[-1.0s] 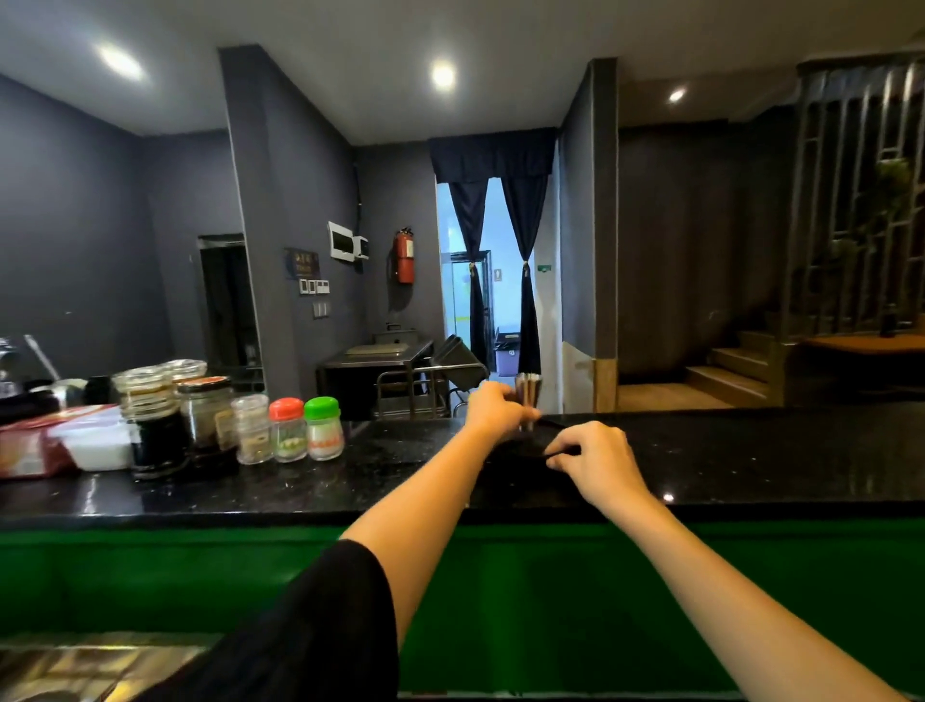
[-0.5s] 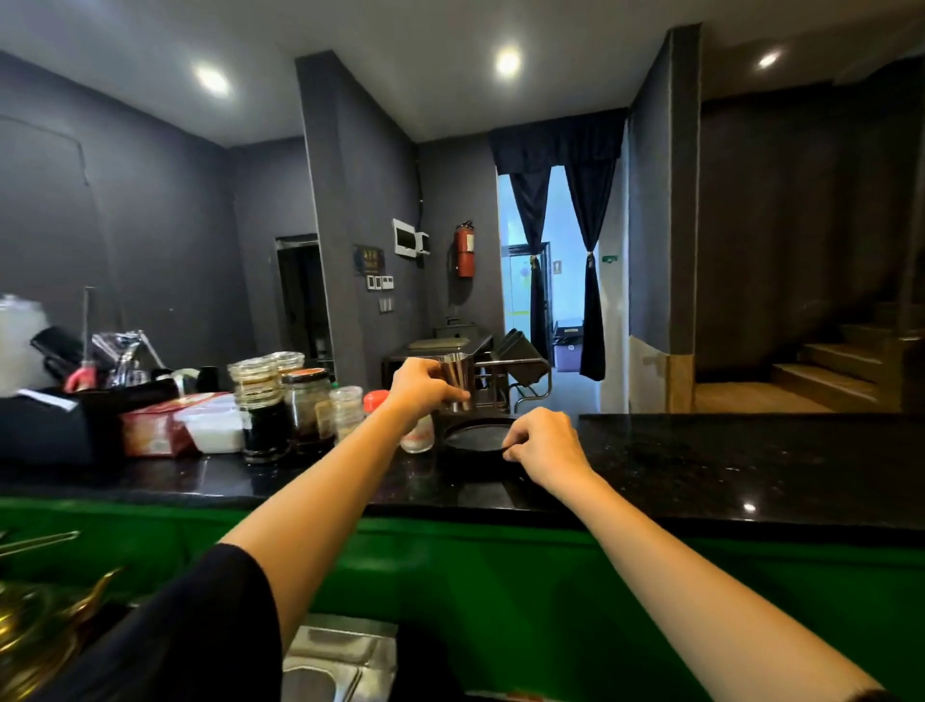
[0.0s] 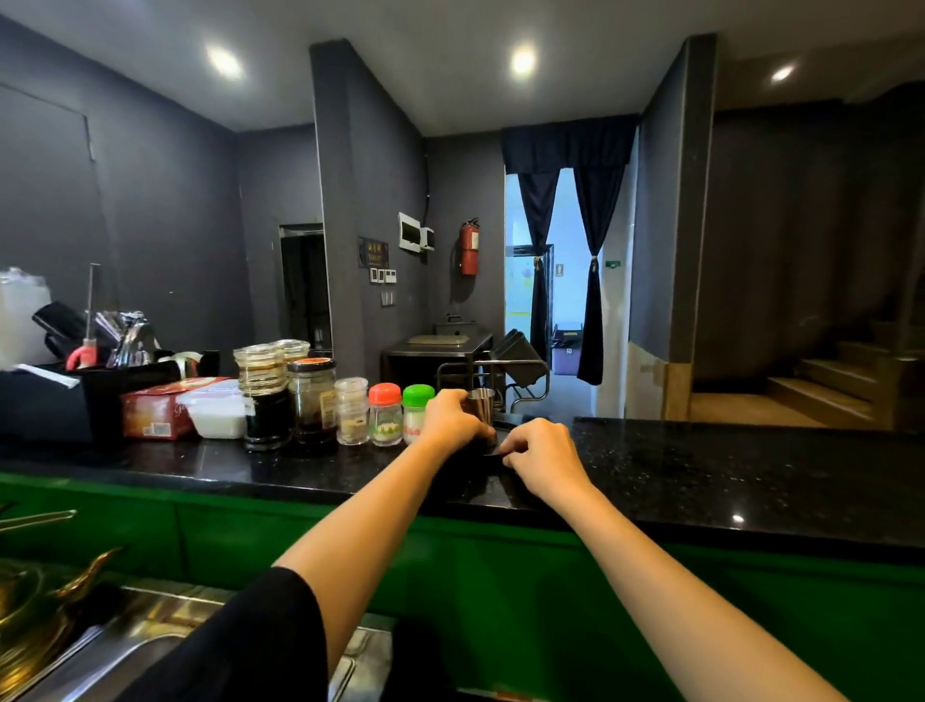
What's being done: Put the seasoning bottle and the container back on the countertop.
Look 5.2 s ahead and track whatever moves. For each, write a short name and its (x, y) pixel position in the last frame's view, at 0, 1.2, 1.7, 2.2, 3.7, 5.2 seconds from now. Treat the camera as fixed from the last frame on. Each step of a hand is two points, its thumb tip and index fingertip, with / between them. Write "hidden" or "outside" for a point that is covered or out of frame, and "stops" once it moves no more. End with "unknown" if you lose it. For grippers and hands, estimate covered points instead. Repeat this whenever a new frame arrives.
small stainless steel cup: (481, 411) (551, 436) hidden hidden hidden hidden
round black tray: (483, 450) (550, 475) hidden hidden hidden hidden
left hand: (494, 435)/(484, 417) outside outside outside outside outside
right hand: (508, 454)/(499, 448) outside outside outside outside outside

